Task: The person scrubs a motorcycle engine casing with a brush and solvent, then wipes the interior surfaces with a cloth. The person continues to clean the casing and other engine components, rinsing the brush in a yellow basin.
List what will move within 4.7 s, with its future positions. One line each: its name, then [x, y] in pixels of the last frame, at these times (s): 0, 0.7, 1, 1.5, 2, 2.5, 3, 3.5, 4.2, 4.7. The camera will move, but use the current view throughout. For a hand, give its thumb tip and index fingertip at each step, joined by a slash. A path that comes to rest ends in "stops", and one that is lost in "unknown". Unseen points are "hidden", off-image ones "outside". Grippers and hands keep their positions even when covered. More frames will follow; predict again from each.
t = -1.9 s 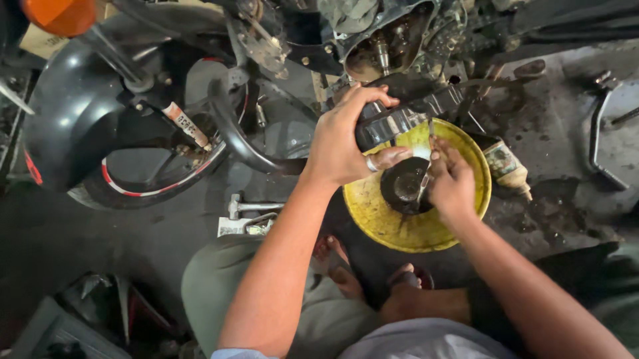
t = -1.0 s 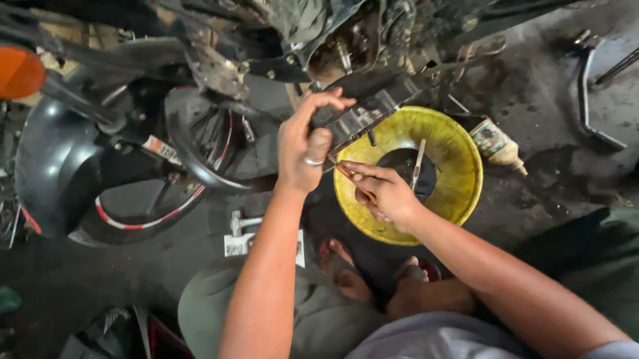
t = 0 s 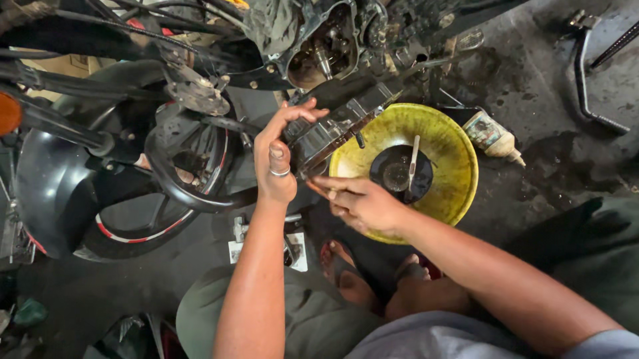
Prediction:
small orange-handled brush: [318, 187] [327, 172] [321, 169] [327, 166] [347, 148] [360, 142] [361, 134] [357, 137] [356, 141] [338, 157]
right hand: [342, 192]/[323, 178] [344, 176]/[327, 162] [339, 175]/[328, 160] [345, 173]/[341, 168] [358, 161]/[348, 144] [359, 159]/[351, 143] [363, 158]/[356, 133] [365, 161]/[360, 129] [356, 162]/[354, 148] [349, 170]/[343, 153]

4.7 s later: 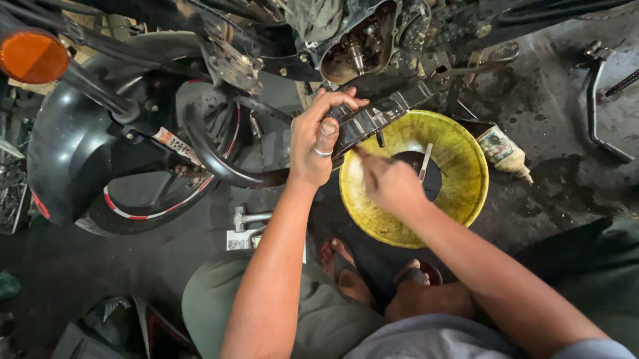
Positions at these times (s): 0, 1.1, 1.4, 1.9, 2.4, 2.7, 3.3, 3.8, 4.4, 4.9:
small orange-handled brush: [360, 153] [379, 138] [370, 143] [351, 155] [348, 164] [354, 163] [368, 150] [366, 156] stops
right hand: [370, 166]/[365, 149] [376, 151]/[368, 137] [378, 155]/[374, 143] [372, 167]/[359, 150] [362, 168]/[351, 154] [366, 172]/[355, 156] [374, 170]/[361, 151] [376, 174]/[367, 153] [370, 177]/[357, 157] [367, 172]/[356, 156]

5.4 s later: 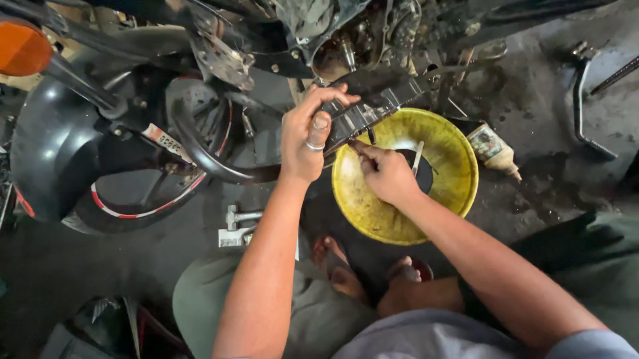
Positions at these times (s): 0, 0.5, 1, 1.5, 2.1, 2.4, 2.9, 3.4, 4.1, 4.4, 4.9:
black metal engine casing cover: [367, 101] [365, 101] [361, 105] [364, 103] [363, 104] [357, 115] [369, 112] [360, 108] [419, 82] [343, 107] [370, 141]
small orange-handled brush: [355, 147] [407, 128] [390, 130] [400, 124] [406, 126] [409, 130] [459, 135] [554, 84] [533, 156] [454, 135] [380, 193]
left hand: [323, 120]/[344, 104] [324, 118]/[344, 104] [327, 119]/[344, 105] [332, 117]/[347, 103] [333, 118]/[347, 102] [362, 160]/[348, 107] [371, 149]/[347, 101] [295, 129]/[293, 118] [263, 190]/[279, 152] [252, 192]/[244, 139] [247, 206]/[251, 145]
right hand: [356, 168]/[346, 149] [409, 143]/[404, 120] [389, 154]/[387, 139] [403, 145]/[397, 121] [412, 149]/[405, 123] [413, 146]/[408, 126] [476, 153]/[459, 136] [535, 102]/[528, 98] [462, 172]/[479, 204] [473, 160]/[468, 141] [422, 213]/[412, 196]

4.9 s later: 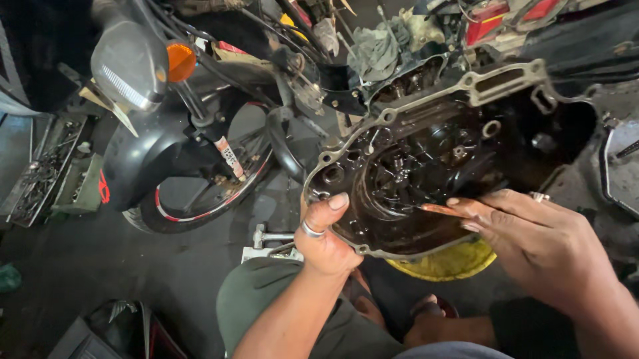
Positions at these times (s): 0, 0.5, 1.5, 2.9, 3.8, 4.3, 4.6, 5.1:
black metal engine casing cover: [449, 160] [463, 177] [476, 186] [467, 187] [469, 192] [469, 197] [465, 199] [472, 198]
small orange-handled brush: [441, 209] [413, 186] [415, 184] [407, 212] [410, 199] [404, 205] [399, 212] [400, 214]
left hand: [339, 202]/[346, 155] [347, 190]/[365, 153] [359, 187]/[382, 156] [355, 186]/[374, 161] [366, 187]/[381, 155] [365, 190]/[382, 160] [365, 190]/[381, 156] [359, 188]/[379, 164]
right hand: [480, 230]/[472, 214] [453, 216]/[448, 200] [444, 204]/[439, 199] [441, 234]/[423, 213] [446, 230]/[434, 211] [449, 239]/[422, 206] [450, 241]/[421, 208] [441, 239]/[422, 214]

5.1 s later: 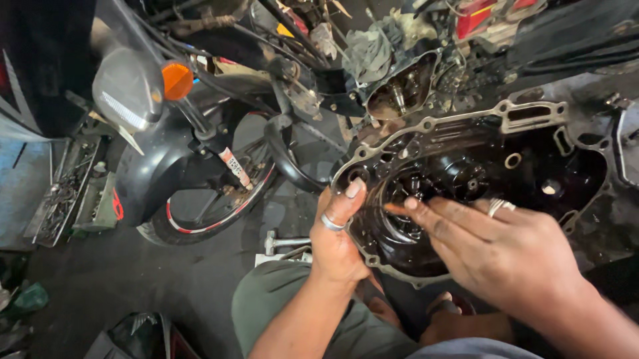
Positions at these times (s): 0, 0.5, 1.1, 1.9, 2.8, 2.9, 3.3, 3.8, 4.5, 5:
black metal engine casing cover: [467, 187] [465, 186] [459, 181] [473, 185] [449, 177] [449, 176] [449, 175] [444, 168] [441, 164] [431, 161]
small orange-handled brush: [398, 208] [404, 210] [413, 201] [427, 222] [434, 172] [424, 180] [427, 180] [467, 141] [478, 141] [458, 187]
left hand: [355, 186]/[374, 161] [356, 183]/[384, 180] [357, 187]/[375, 172] [350, 193]/[369, 174] [338, 199]/[357, 177] [337, 199]/[356, 176] [335, 202]/[349, 175] [337, 209]/[351, 176] [343, 211]/[350, 171] [329, 211]/[337, 173]
right hand: [441, 231]/[420, 207] [438, 220]/[444, 226] [438, 230]/[433, 223] [461, 249]/[443, 226] [453, 207]/[445, 195] [454, 211]/[444, 192] [450, 203]/[450, 197] [481, 177]/[476, 162] [492, 175]/[493, 152] [486, 217]/[482, 196]

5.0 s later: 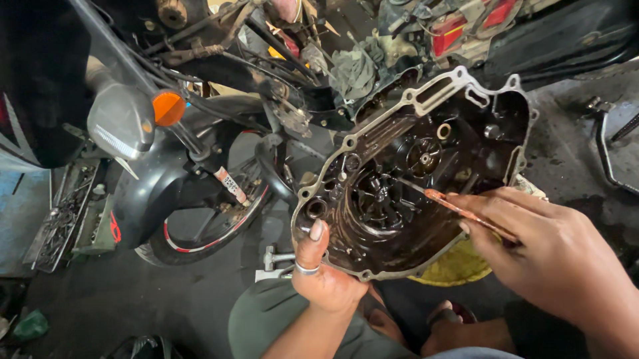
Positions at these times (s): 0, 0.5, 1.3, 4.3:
black metal engine casing cover: [411, 174] [415, 168] [432, 181] outside
small orange-handled brush: [439, 197] [389, 221] [389, 208] hidden
left hand: [317, 226]/[324, 189] [308, 229]/[322, 185] [325, 236]/[334, 185] [446, 253]/[456, 232]
right hand: [467, 226]/[463, 206] [426, 245]/[419, 220] [432, 227]/[417, 208] outside

